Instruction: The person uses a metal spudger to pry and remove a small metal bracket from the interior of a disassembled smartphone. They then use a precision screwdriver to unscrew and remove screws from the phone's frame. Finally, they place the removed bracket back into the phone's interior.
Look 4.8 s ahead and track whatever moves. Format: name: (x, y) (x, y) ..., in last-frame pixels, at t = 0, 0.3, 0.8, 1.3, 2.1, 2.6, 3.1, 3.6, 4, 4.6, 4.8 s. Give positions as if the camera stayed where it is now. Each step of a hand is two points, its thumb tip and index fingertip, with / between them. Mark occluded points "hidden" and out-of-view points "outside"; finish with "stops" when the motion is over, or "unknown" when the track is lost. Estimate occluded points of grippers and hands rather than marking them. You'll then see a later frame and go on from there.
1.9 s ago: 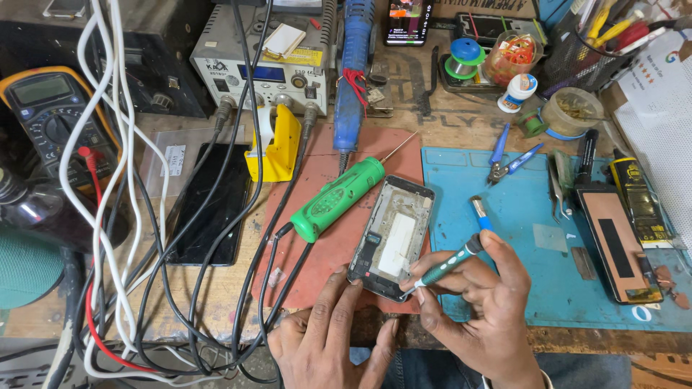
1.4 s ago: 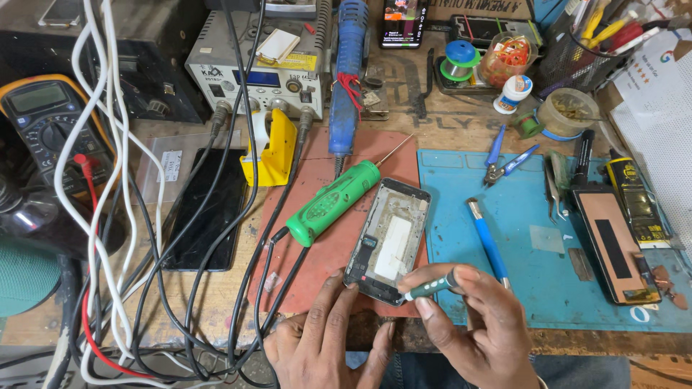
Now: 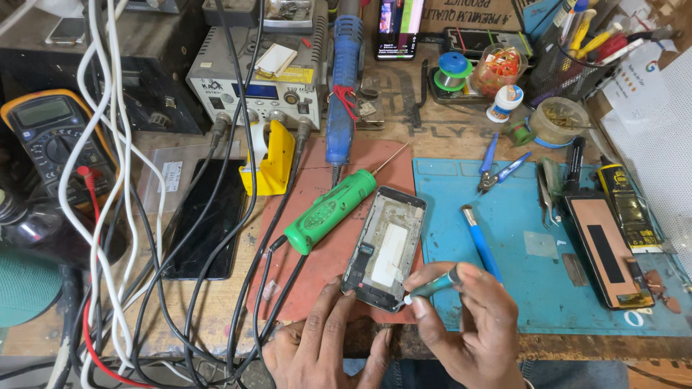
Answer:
green precision screwdriver: (432, 286) (433, 292) (431, 292) (433, 291) (432, 289) (470, 266) (635, 224) outside (523, 233) (487, 239) (487, 239)
right hand: (416, 305)/(462, 260) (424, 312)/(464, 273) (408, 313)/(463, 278) (415, 308)/(467, 266) (414, 312)/(468, 266) (455, 282)/(537, 236) (626, 228)/(654, 212) (687, 256)/(689, 239) (518, 246)/(539, 221) (513, 242)/(524, 215) (601, 246)/(613, 229)

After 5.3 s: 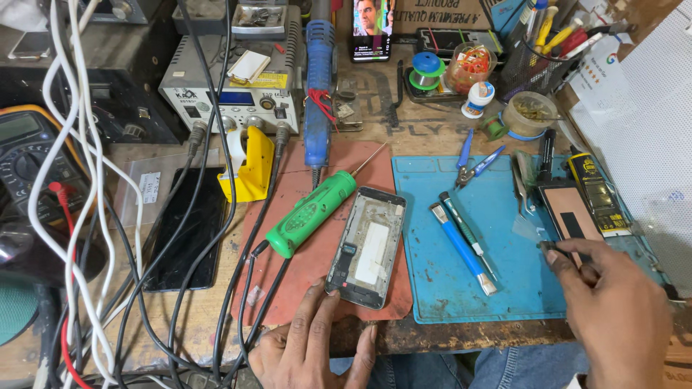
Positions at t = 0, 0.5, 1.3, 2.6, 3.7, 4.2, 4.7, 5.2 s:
disassembled smartphone frame: (367, 246) (363, 263) (362, 266) (344, 239) (337, 254) (334, 252) (342, 247) (348, 248)
small flat metal pry blade: (549, 250) (558, 254) (549, 255) (429, 257) (416, 262) (404, 267) (400, 270) (412, 275)
left hand: (368, 332)/(331, 295) (372, 337)/(341, 316) (377, 336)/(331, 308) (282, 241)/(347, 208) (262, 256)/(334, 215) (269, 253)/(333, 214) (285, 254)/(351, 218) (286, 246)/(366, 225)
right hand: (552, 261)/(568, 249) (540, 260)/(568, 255) (537, 263)/(560, 258) (434, 275)/(440, 253) (420, 280)/(430, 254) (405, 283)/(419, 262) (403, 284)/(414, 270) (423, 290)/(429, 269)

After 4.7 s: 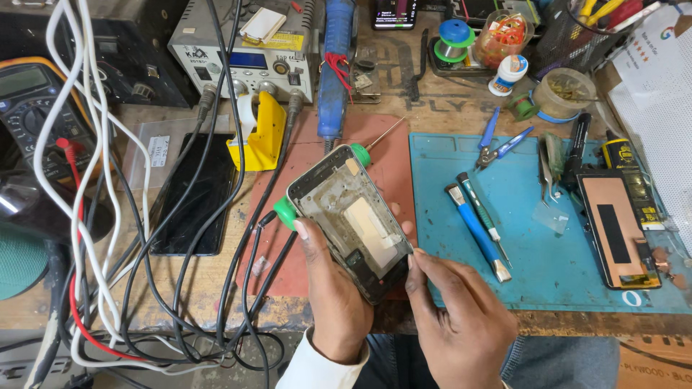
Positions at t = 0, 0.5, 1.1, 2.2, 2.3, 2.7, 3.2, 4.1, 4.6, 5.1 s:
disassembled smartphone frame: (351, 224) (357, 225) (355, 225) (368, 229) (369, 228) (377, 236) (372, 239) (379, 255) (382, 256) (385, 255)
small flat metal pry blade: (411, 250) (423, 256) (414, 251) (433, 269) (435, 267) (432, 210) (400, 194) (415, 203) (417, 205) (410, 186)
left hand: (293, 227)/(362, 195) (294, 219)/(377, 203) (297, 221)/(370, 195) (304, 208)/(388, 199) (301, 212)/(385, 197) (318, 219)/(381, 190) (311, 219)/(356, 189) (312, 214)/(399, 200) (316, 215)/(395, 195) (325, 221)/(367, 193)
right hand: (411, 266)/(424, 252) (432, 273)/(440, 252) (417, 265)/(430, 251) (450, 278)/(443, 259) (453, 276)/(451, 253) (434, 229)/(450, 209) (402, 210)/(415, 190) (425, 216)/(428, 200) (427, 215)/(430, 201) (414, 201)/(427, 182)

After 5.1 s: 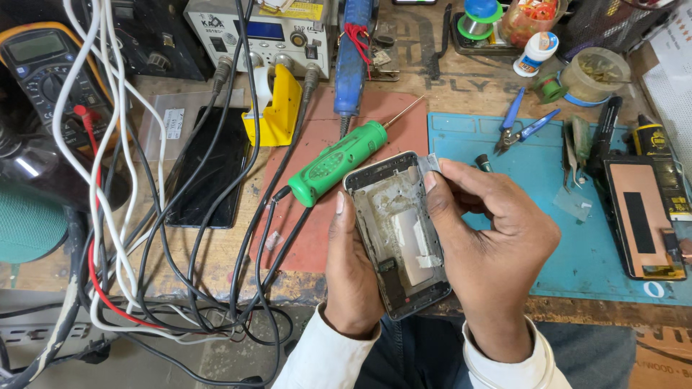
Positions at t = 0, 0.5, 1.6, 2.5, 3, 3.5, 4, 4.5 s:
disassembled smartphone frame: (398, 236) (385, 230) (404, 217) (422, 225) (427, 255) stops
small flat metal pry blade: (428, 165) (442, 197) (443, 169) (476, 168) (497, 168) (467, 177) (470, 175) (447, 174)
left hand: (339, 199)/(382, 173) (311, 200)/(384, 170) (344, 188)/(428, 178) (309, 196)/(444, 182) (380, 210)/(457, 204) (377, 213)/(452, 207) (378, 212)/(450, 205) (378, 213)/(449, 212)
right hand: (431, 181)/(446, 161) (446, 217)/(458, 194) (460, 186)/(466, 166) (496, 187)/(508, 164) (515, 174)/(529, 155) (489, 187)/(492, 162) (487, 190)/(490, 166) (467, 192)/(468, 165)

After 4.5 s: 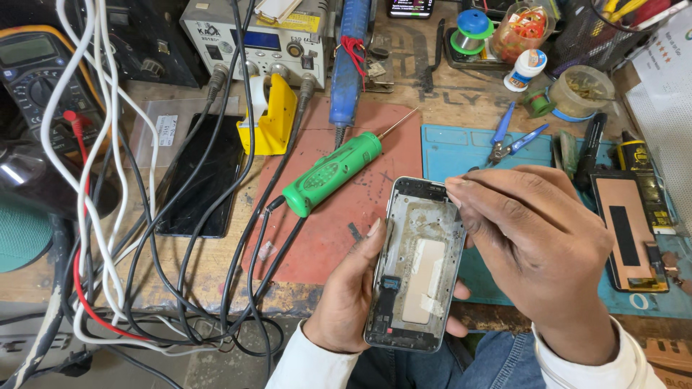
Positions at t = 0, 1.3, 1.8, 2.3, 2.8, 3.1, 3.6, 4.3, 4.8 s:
disassembled smartphone frame: (416, 264) (419, 271) (427, 279) (430, 281) (399, 262) (389, 255) (390, 256) (398, 264) (398, 269)
small flat metal pry blade: (441, 187) hidden (462, 202) (472, 203) (489, 213) (444, 232) (430, 227) (447, 236) (452, 240)
left hand: (373, 223)/(442, 223) (382, 227)/(444, 230) (391, 235)/(454, 229) (394, 236)/(457, 232) (350, 226)/(420, 204) (320, 217)/(392, 193) (331, 222)/(385, 205) (338, 221)/(419, 215) (339, 217)/(427, 218)
right hand: (460, 204)/(462, 179) (466, 231)/(456, 184) (493, 213)/(474, 187) (497, 210)/(479, 186) (501, 227)/(513, 202) (455, 256)/(469, 232) (428, 244)/(450, 228) (455, 254)/(451, 232) (464, 258)/(454, 238)

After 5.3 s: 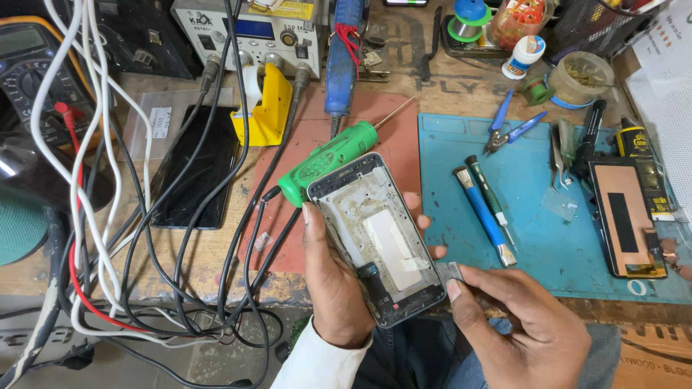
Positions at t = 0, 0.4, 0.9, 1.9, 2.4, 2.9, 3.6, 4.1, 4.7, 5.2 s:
disassembled smartphone frame: (376, 240) (376, 241) (368, 254) (367, 260) (403, 245) (458, 256) (386, 232) (394, 252) (401, 256) (405, 231)
small flat metal pry blade: (449, 273) (449, 282) (468, 326) (439, 287) hidden hidden (461, 282) (457, 257) (446, 243) (457, 208)
left hand: (298, 211)/(384, 181) (298, 214)/(385, 181) (330, 217)/(371, 209) (370, 255)/(385, 245) (310, 226)/(357, 199) (430, 259)/(425, 190) (393, 256)/(388, 185) (402, 263)/(405, 214) (426, 271)/(412, 212) (436, 248)/(406, 202)
right hand: (456, 292)/(465, 269) (455, 306)/(466, 278) (477, 332)/(496, 314) (410, 312)/(424, 295) (471, 277)/(468, 262) (522, 186)/(533, 163) (472, 298)/(478, 273) (470, 276)/(478, 248) (450, 267)/(473, 237) (454, 228)/(479, 205)

